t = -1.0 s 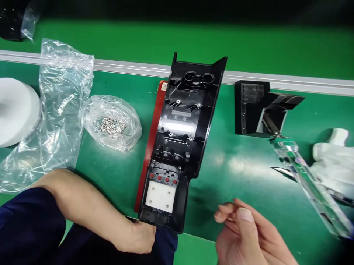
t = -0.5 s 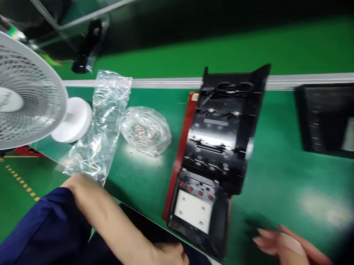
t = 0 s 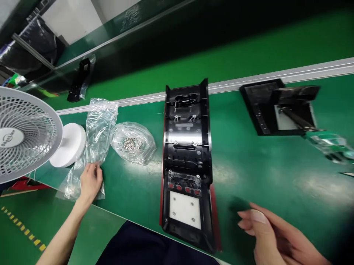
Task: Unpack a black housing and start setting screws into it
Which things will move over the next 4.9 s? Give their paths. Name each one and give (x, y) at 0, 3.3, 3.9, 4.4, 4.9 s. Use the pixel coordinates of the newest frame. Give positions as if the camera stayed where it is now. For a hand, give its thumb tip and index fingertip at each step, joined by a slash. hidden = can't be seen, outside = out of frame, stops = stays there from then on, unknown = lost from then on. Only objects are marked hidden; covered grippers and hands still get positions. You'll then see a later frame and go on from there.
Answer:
clear plastic bag: (95, 147) (185, 51) stops
black plastic housing: (79, 79) (90, 79) (84, 64) outside (156, 247)
clear plastic bag: (87, 78) (100, 69) (99, 55) outside (171, 260)
left hand: (98, 165)/(98, 162) (96, 90)/(88, 83) (85, 60)/(78, 50) (79, 249)/(105, 264) (100, 193)/(76, 169)

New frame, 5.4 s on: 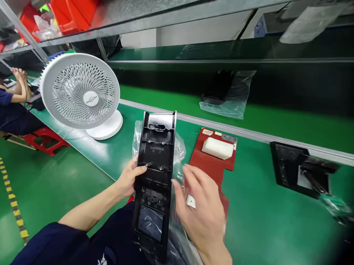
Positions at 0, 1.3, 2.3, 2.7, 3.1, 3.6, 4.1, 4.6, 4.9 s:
black plastic housing: (155, 180) (219, 177) (215, 176) stops
clear plastic bag: (166, 195) (120, 153) (125, 144) stops
small metal screw: hidden hidden hidden hidden hidden outside (237, 260) (243, 252) (244, 247)
left hand: (150, 166)/(150, 155) (124, 132)/(118, 122) (154, 141)/(155, 140) (157, 146)/(155, 146) (159, 146)/(156, 146) (156, 149)/(154, 148) (155, 146)/(152, 146) (180, 180)/(177, 177) (181, 183)/(180, 182)
right hand: (177, 177)/(179, 166) (228, 169)/(227, 169) unknown

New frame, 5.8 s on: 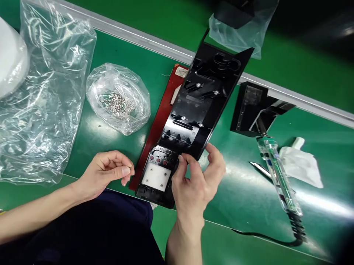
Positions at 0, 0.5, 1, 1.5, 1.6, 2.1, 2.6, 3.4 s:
small metal screw: (131, 169) (128, 172) (139, 169) (141, 164) (142, 164) (159, 160) (161, 154) (164, 146)
left hand: (131, 168)/(131, 169) (126, 173)/(130, 172) (137, 170)/(142, 171) (139, 164)/(142, 165) (140, 164)/(142, 166) (154, 159)/(156, 160) (165, 144)/(167, 146) (161, 159)/(165, 145)
right hand: (186, 153)/(184, 155) (183, 159)/(181, 157) (188, 163)/(180, 152) (186, 164)/(181, 152) (187, 166)/(180, 151) (212, 180)/(205, 174) (207, 174)/(204, 170) (191, 171)/(190, 158)

